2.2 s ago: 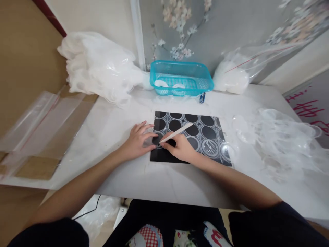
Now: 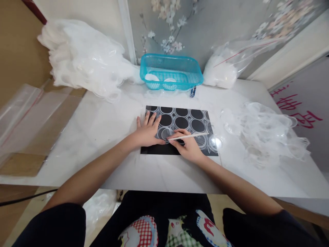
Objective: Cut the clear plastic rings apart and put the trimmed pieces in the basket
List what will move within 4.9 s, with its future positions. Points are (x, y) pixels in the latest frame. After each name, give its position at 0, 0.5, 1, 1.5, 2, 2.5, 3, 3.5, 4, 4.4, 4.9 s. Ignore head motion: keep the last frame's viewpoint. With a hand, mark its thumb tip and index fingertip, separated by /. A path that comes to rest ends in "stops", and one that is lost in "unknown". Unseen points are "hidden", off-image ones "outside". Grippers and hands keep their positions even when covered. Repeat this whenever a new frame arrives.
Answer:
white-handled craft knife: (187, 137) (213, 106) (206, 138) (206, 137) (193, 157) (231, 142) (225, 142) (246, 116) (248, 149) (245, 150) (272, 112)
left hand: (166, 143)/(160, 116) (165, 142)/(159, 110) (181, 141)/(180, 116) (182, 141)/(179, 117) (181, 142)/(183, 114) (195, 145)/(196, 117) unknown
right hand: (171, 140)/(168, 141) (192, 106)/(187, 107) (187, 141)/(184, 141) (187, 141)/(184, 142) (188, 140)/(182, 142) (207, 141)/(205, 142) (204, 143)/(202, 143) (227, 117)/(221, 117) (223, 146)/(219, 146) (222, 147)/(218, 146) (263, 115)/(261, 115)

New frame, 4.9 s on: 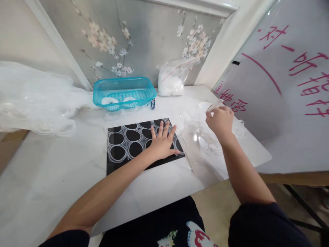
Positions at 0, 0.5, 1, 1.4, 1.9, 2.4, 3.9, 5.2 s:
white-handled craft knife: (212, 110) (159, 144) (135, 150) (137, 152) (137, 153) (138, 157) (155, 149) (162, 113)
bunch of clear plastic rings: hidden hidden hidden hidden hidden hidden (132, 156) (136, 110)
left hand: (180, 151)/(175, 126) (120, 156)/(118, 139) (119, 161)/(114, 143) (117, 161)/(114, 142) (120, 169)/(119, 149) (110, 180)/(117, 175) (136, 183)/(133, 169) (140, 180)/(136, 164)
right hand: (208, 114)/(207, 114) (149, 154)/(146, 155) (122, 163)/(122, 166) (123, 166)/(120, 167) (123, 165)/(121, 167) (122, 167)/(119, 169) (139, 158)/(137, 158) (142, 118)/(140, 120)

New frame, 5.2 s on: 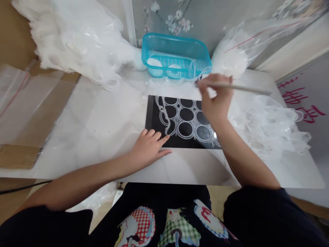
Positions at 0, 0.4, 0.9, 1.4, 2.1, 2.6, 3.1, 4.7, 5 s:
white-handled craft knife: (232, 86) (217, 135) (213, 135) (249, 111) (233, 138) (233, 139) hidden hidden (313, 94)
bunch of clear plastic rings: (196, 74) (186, 127) (186, 127) (219, 108) (206, 130) (205, 130) hidden hidden (232, 117)
clear sheet of joined plastic rings: (185, 118) (182, 116) (183, 116) (185, 116) (184, 114) (184, 113) (185, 113) (185, 111) (220, 111)
left hand: (171, 150)/(168, 135) (181, 156)/(180, 138) (185, 155)/(182, 136) (184, 154)/(183, 138) (199, 158)/(198, 138) (200, 158)/(199, 137) (199, 158)/(200, 138) (214, 157)/(214, 139) (247, 134)/(247, 129)
right hand: (199, 86)/(192, 89) (193, 135)/(190, 135) (192, 136)/(189, 135) (222, 103)/(215, 105) (209, 138)/(207, 138) (209, 137)/(207, 138) unknown

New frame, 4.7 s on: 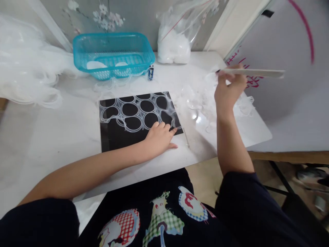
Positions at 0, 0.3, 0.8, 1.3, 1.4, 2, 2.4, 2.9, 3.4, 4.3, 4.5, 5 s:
white-handled craft knife: hidden (197, 76) hidden hidden hidden hidden hidden hidden hidden hidden hidden (120, 58)
bunch of clear plastic rings: hidden (151, 112) hidden (66, 129) (70, 130) (54, 131) hidden hidden hidden hidden hidden (107, 105)
clear sheet of joined plastic rings: (140, 112) (117, 115) stops
left hand: (178, 147)/(175, 130) (159, 126)/(161, 121) unknown

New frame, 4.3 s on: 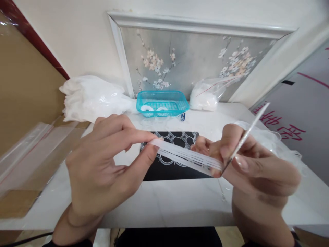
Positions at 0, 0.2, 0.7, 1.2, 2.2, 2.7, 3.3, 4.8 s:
white-handled craft knife: (245, 138) (239, 137) (201, 119) (220, 121) (196, 115) (194, 116) (204, 126) (228, 148)
bunch of clear plastic rings: (186, 157) (187, 155) (180, 140) (187, 146) (174, 130) (173, 126) (166, 140) (166, 147)
right hand: (242, 161)/(235, 160) (236, 155)/(234, 155) (203, 118)/(206, 126) (219, 121)/(222, 125) (197, 115)/(195, 118) (195, 117)/(195, 119) (183, 146)/(181, 143) (221, 181)/(214, 171)

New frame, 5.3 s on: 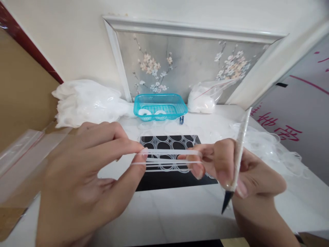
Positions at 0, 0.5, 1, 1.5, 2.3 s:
white-handled craft knife: (238, 158) (236, 156) (228, 152) (213, 152) (215, 145)
bunch of clear plastic rings: (169, 158) (170, 160) (170, 162) (167, 163) (170, 167)
left hand: (132, 153)/(146, 162) (134, 154)/(149, 164) (140, 154)/(145, 166) (144, 154)/(147, 165) (155, 174)/(146, 196)
right hand: (244, 199)/(233, 191) (245, 187)/(239, 187) (246, 178)/(234, 178) (224, 167)/(214, 163) (217, 147)/(210, 147)

